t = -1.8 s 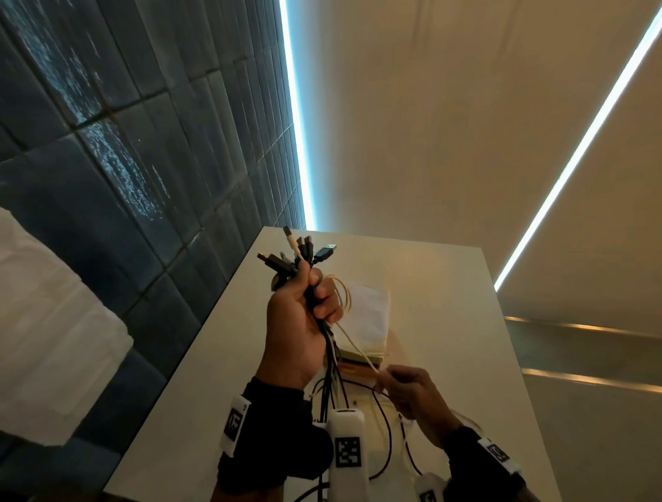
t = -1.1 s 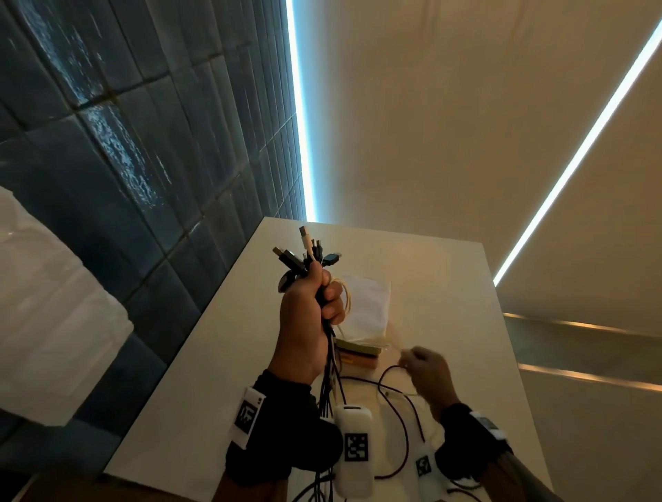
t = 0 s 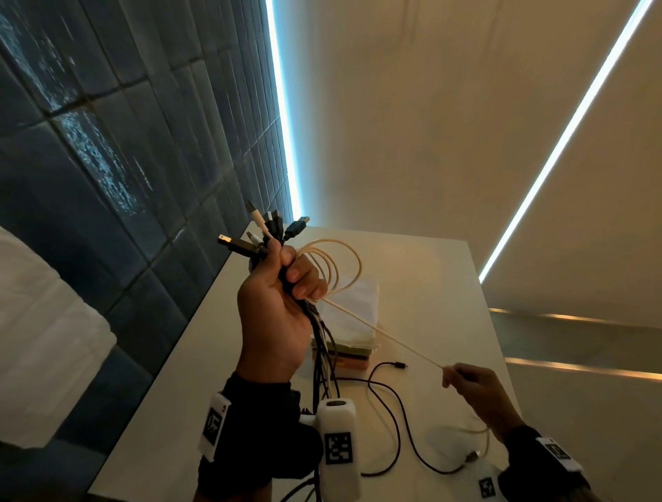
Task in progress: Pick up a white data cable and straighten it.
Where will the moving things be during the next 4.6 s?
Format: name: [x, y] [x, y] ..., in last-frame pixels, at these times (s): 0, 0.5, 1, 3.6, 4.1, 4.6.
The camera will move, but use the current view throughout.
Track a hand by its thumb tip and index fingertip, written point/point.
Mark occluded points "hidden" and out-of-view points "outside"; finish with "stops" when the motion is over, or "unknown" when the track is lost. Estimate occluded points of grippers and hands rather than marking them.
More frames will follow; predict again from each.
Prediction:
bundle of black and white data cables: [294, 285] [266, 279] [308, 281] [303, 293] [266, 285] [342, 294]
left hand: [274, 243]/[289, 264] [250, 240]/[263, 261] [302, 242]/[310, 262] [308, 260]/[319, 272] unknown
right hand: [445, 369]/[448, 390] [534, 402]/[548, 445] [565, 398]/[552, 418] [535, 366]/[522, 368] [628, 385]/[613, 382] [386, 340]/[372, 329]

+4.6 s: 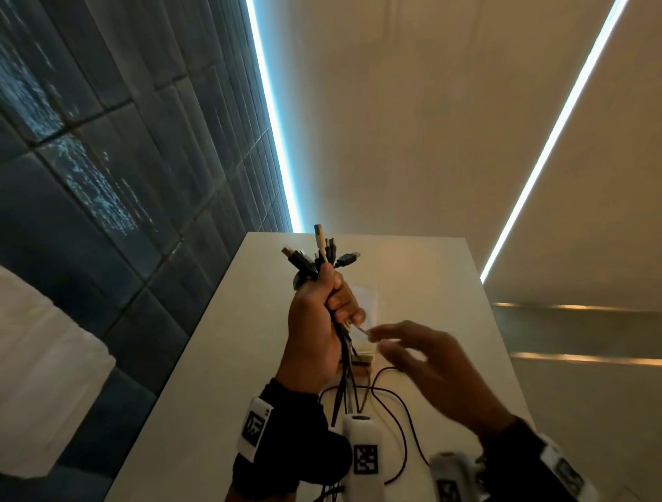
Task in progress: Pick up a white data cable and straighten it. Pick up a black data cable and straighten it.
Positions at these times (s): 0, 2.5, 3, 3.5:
bundle of black and white data cables: [331, 305] [334, 325] [328, 334] [355, 333]
black data cable: [398, 419] [398, 419] [376, 390] [383, 398]
left hand: [329, 264]/[340, 288] [320, 274]/[332, 292] [327, 296]/[330, 312] [374, 296]/[371, 313]

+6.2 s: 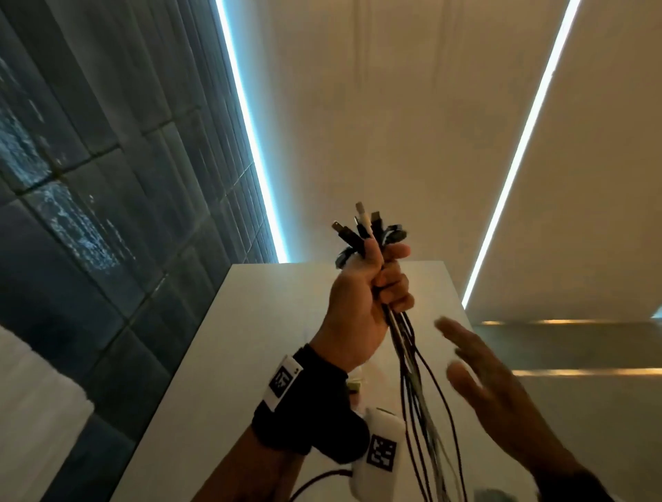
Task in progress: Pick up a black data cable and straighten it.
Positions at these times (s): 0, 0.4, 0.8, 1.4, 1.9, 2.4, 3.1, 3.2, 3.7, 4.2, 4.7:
bundle of black and white data cables: [387, 295] [356, 298] [323, 304] [394, 341] [381, 346] [376, 349] [360, 332] [356, 327] [308, 293] [332, 292] [292, 315]
left hand: [373, 240]/[405, 257] [351, 231]/[359, 253] [308, 244]/[318, 260] [408, 332]/[408, 330] [408, 365]/[408, 349] [396, 344]/[395, 352] [377, 288]/[380, 328] [374, 295]/[396, 315] [297, 242]/[310, 274] [356, 265]/[340, 280] [313, 288]/[291, 306]
right hand: [449, 357]/[434, 306] [382, 363]/[392, 409] [400, 434]/[412, 481] [447, 261]/[463, 298] [410, 268]/[432, 300] [415, 275]/[437, 304] [367, 342]/[367, 334] [363, 358]/[356, 333] [388, 371]/[371, 395] [357, 337]/[352, 366] [420, 405]/[449, 422]

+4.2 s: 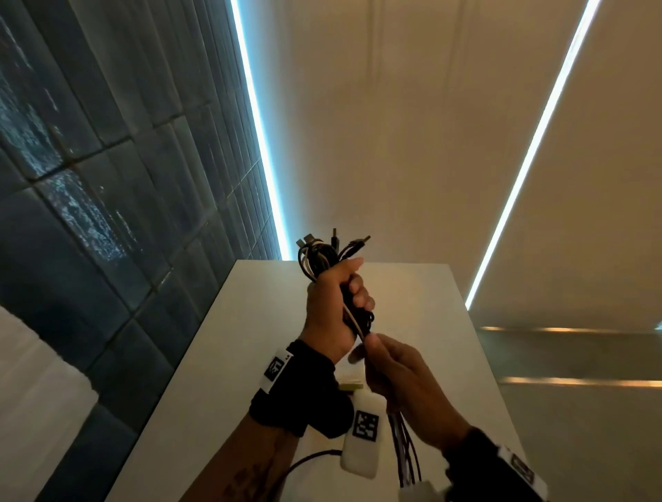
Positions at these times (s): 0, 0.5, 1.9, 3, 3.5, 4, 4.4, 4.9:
bundle of black and white data cables: [342, 292] [301, 314] [348, 346] [322, 306] [351, 309] [329, 313] [330, 355] [360, 379]
left hand: [367, 266]/[351, 280] [322, 287]/[300, 304] [374, 322]/[372, 333] [332, 264]/[328, 290] [364, 264]/[361, 292] [342, 267]/[339, 293] [363, 336]/[355, 352] [392, 388]/[399, 367]
right hand: [367, 338]/[360, 367] [428, 410]/[456, 428] [430, 312]/[444, 347] [388, 378]/[386, 407] [382, 352]/[366, 379] [380, 402]/[405, 444] [423, 375]/[440, 388] [389, 338]/[396, 347]

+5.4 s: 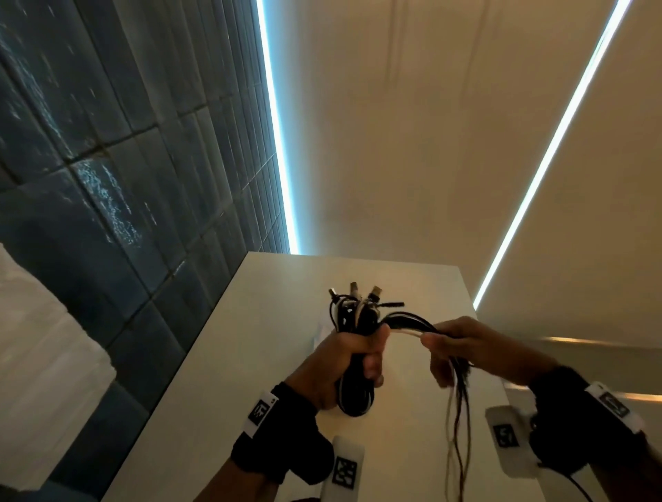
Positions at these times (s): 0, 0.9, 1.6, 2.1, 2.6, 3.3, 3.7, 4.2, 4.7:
bundle of black and white data cables: [358, 352] [362, 343] [339, 326] [365, 368] [371, 365] [336, 340] [315, 348] [344, 338] [281, 286]
left hand: [396, 335]/[384, 348] [391, 316]/[401, 326] [345, 293]/[357, 310] [397, 350]/[404, 359] [405, 357]/[408, 359] [369, 327]/[368, 334] [345, 313]/[336, 329] [363, 299]/[369, 321] [298, 255]/[287, 272]
right hand: [421, 338]/[437, 367] [368, 360]/[365, 341] [373, 379]/[379, 416] [407, 377]/[420, 395] [405, 337]/[422, 333] [392, 323]/[377, 334] [410, 320]/[403, 345] [353, 326]/[351, 337] [375, 355]/[373, 381]

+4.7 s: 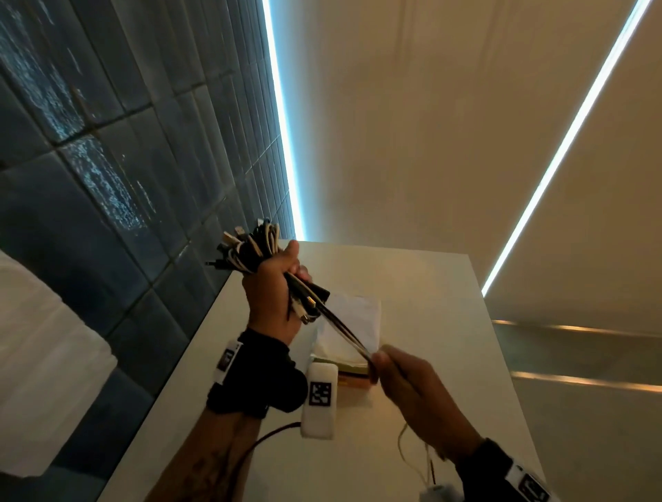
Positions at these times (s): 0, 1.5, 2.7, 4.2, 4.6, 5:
bundle of black and white data cables: [279, 277] [328, 353] [332, 366] [301, 330] [343, 364] [349, 386]
left hand: [299, 245]/[286, 263] [366, 348]/[368, 341] [366, 353]/[365, 363] [321, 295]/[316, 302] [375, 358]/[382, 344] [388, 377]/[386, 364]
right hand: [378, 354]/[376, 379] [409, 361]/[426, 381] [406, 313]/[414, 344] [367, 420]/[376, 449] [384, 337]/[397, 349] [380, 343]/[387, 342]

